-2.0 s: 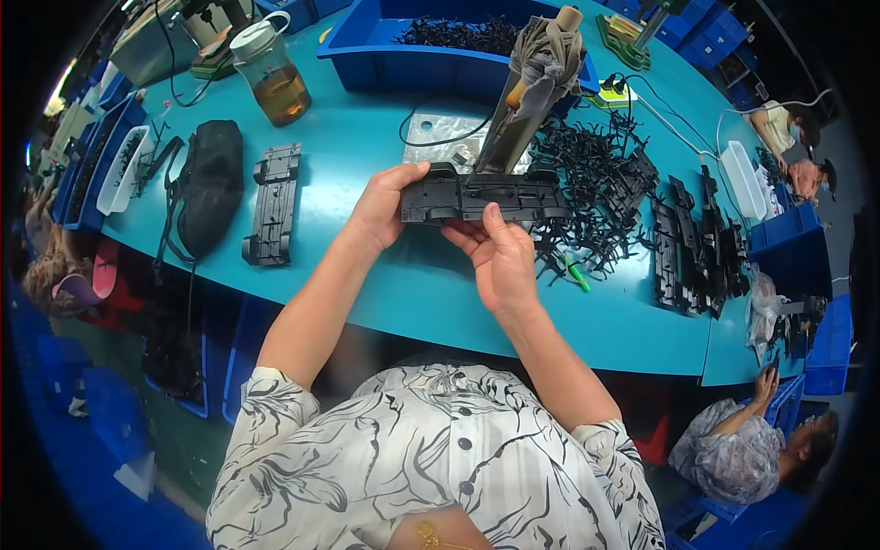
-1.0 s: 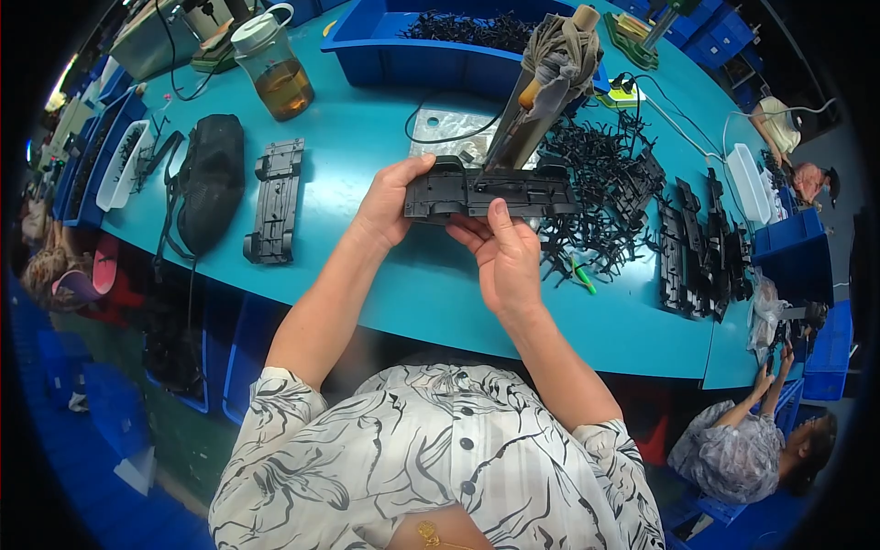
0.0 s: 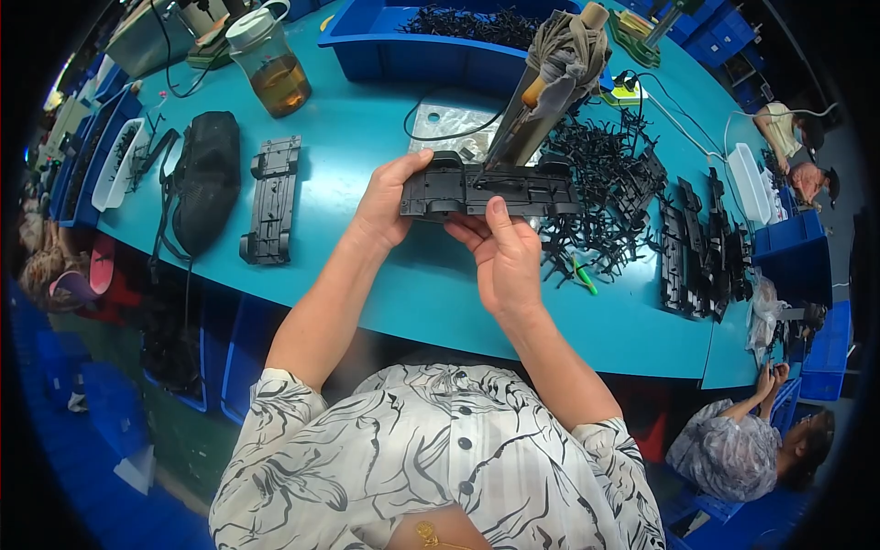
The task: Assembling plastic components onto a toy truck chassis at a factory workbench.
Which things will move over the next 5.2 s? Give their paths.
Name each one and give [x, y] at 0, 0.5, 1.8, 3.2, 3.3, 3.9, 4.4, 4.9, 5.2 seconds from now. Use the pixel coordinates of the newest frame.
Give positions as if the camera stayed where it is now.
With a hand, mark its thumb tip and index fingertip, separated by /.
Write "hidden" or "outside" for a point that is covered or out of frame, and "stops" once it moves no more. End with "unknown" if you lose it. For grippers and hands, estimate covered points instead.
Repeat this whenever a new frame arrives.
left hand: [424, 149]/[442, 155] [426, 147]/[442, 157] [429, 151]/[446, 158] [438, 137]/[449, 148] [437, 138]/[448, 148] [437, 139]/[451, 148] [435, 143]/[449, 152] [438, 143]/[452, 152] [435, 149]/[452, 158]

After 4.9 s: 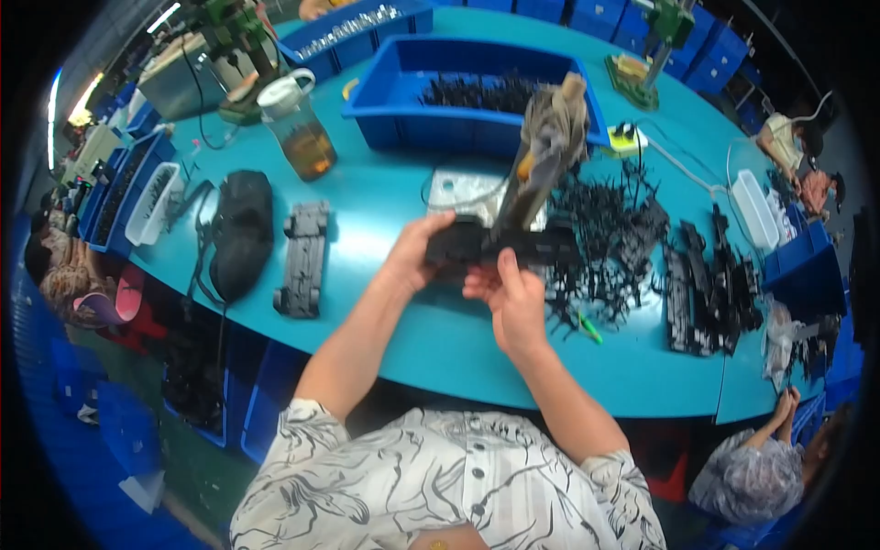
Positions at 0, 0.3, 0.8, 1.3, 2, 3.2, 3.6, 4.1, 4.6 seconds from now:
black toy truck chassis: [500, 246] [503, 249] [508, 272] [560, 319] [525, 369] [527, 391] [526, 402] [527, 390] [527, 398]
left hand: [452, 211]/[465, 219] [449, 217]/[465, 224] [466, 239]/[477, 247] [500, 290]/[512, 293] [530, 285]/[536, 300] [539, 341]/[541, 349] [543, 358]/[551, 351] [525, 347]/[529, 350] [529, 357]/[533, 358]
right hand: [513, 252]/[483, 262] [509, 255]/[479, 267] [514, 280]/[499, 290] [540, 331]/[545, 313] [564, 354]/[550, 344] [567, 353]/[574, 352] [568, 368]/[573, 360] [563, 371]/[561, 361] [559, 369]/[561, 367]

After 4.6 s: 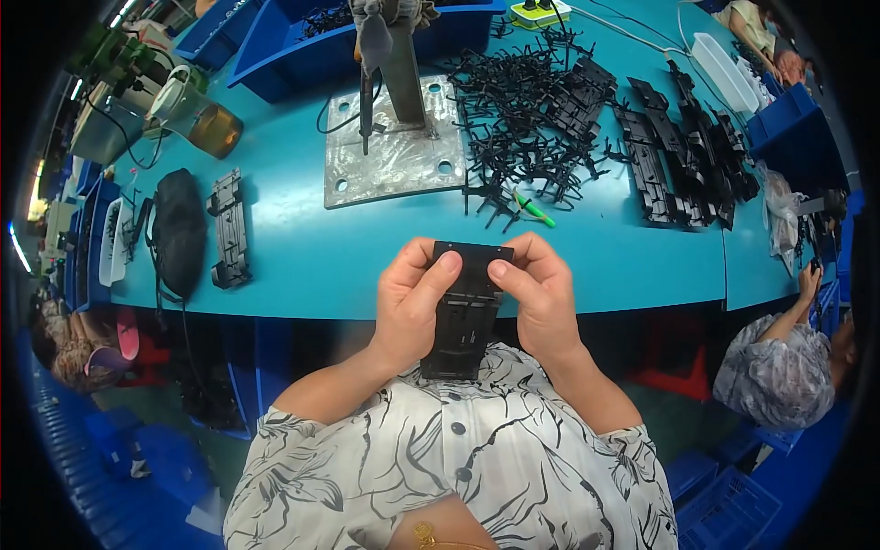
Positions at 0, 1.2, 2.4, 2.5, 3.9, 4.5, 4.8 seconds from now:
black toy truck chassis: [463, 308] [468, 260] [413, 259] [409, 258] [369, 237] stops
left hand: [450, 257]/[458, 259] [439, 224]/[445, 189] [383, 190]/[393, 192] [381, 188]/[392, 190] [357, 154]/[372, 157] unknown
right hand: [496, 266]/[501, 263] [459, 238]/[472, 194] [449, 200]/[440, 193] [446, 199]/[438, 192] [415, 171]/[405, 177] stops

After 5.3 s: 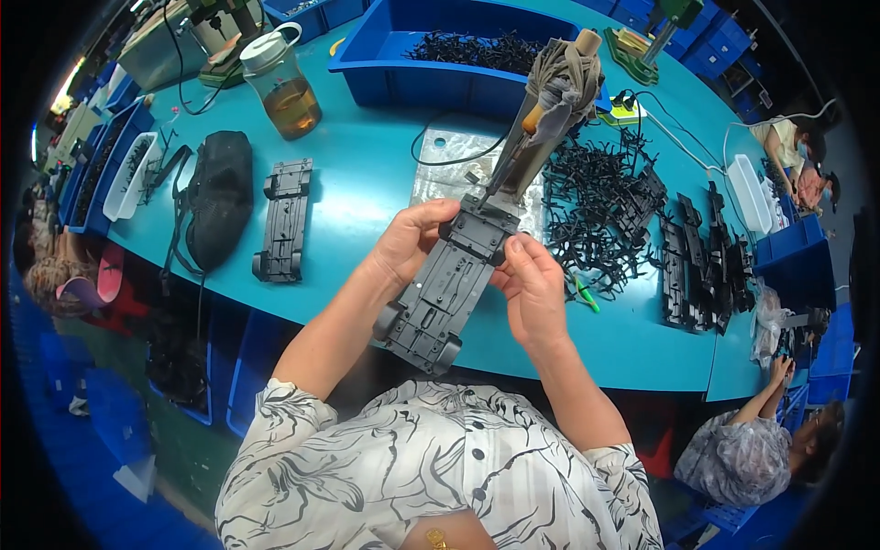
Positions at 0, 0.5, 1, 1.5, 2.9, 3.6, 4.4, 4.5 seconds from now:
black toy truck chassis: [450, 283] [433, 276] [431, 275] [432, 273] [431, 276] [436, 273] [463, 320] [463, 327]
left hand: [453, 202]/[466, 209] [433, 197]/[449, 207] [431, 194]/[443, 203] [433, 193]/[447, 205] [434, 195]/[449, 208] [439, 194]/[456, 210] [499, 267]/[492, 272] [505, 271]/[496, 278]
right hand: [514, 239]/[500, 238] [496, 228]/[481, 225] [495, 224]/[481, 221] [500, 223]/[486, 225] [499, 229]/[482, 225] [499, 227]/[490, 226] [529, 287]/[528, 295] [528, 292]/[527, 301]

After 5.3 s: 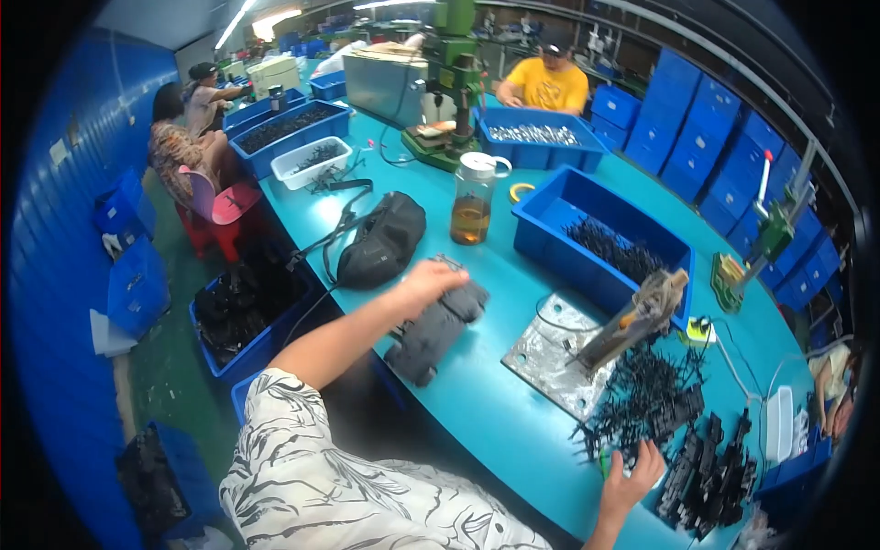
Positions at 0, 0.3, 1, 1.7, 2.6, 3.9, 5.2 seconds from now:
black toy truck chassis: [436, 330] [431, 283] [449, 299] stops
black toy truck chassis: [677, 414] [677, 414] [677, 414] [709, 376] [574, 429] [515, 413] [491, 447]
small black branched plastic part: hidden hidden hidden hidden hidden [585, 447] [537, 445]
left hand: [466, 275]/[460, 285] [436, 249]/[433, 248] [423, 245]/[417, 233] [499, 366]/[509, 363] [553, 456]/[565, 448] [516, 455]/[531, 443] [482, 393]/[500, 424]
right hand: [623, 454]/[643, 441] [635, 441]/[642, 431] [666, 420]/[672, 432] [696, 421]/[702, 428] [589, 488]/[603, 494] [607, 450]/[595, 452] [542, 463]/[541, 455]

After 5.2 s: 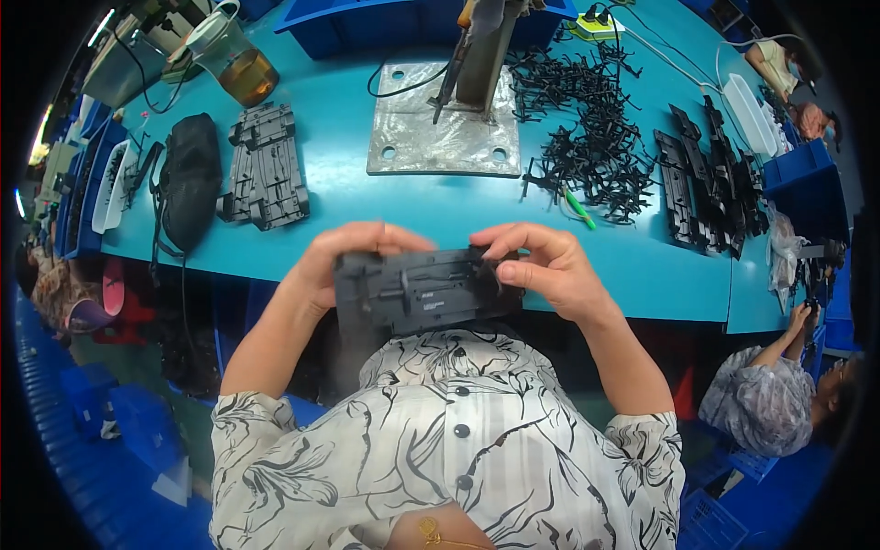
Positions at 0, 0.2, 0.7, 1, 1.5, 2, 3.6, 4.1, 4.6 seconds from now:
black toy truck chassis: [429, 290] [451, 242] [446, 233] [466, 238] [465, 239] [465, 239] [453, 235] [474, 246] [474, 244]
small black branched plastic part: [481, 252] [513, 230] [491, 271] [489, 269] [480, 272] [478, 273] hidden hidden hidden
left hand: [364, 239]/[422, 253] [346, 197]/[409, 197] [442, 251]/[443, 214] [450, 254]/[457, 232] [444, 243]/[458, 225] [457, 266]/[460, 230] [453, 294]/[443, 244] [454, 291]/[448, 252] [450, 291]/[467, 273]
right hand: [503, 271]/[496, 261] [521, 251]/[517, 236] [516, 273]/[511, 254] [515, 289]/[506, 275] [499, 299]/[491, 286] [497, 302]/[488, 287] [498, 288]/[502, 285] [492, 297]/[490, 283] [486, 295]/[484, 282]

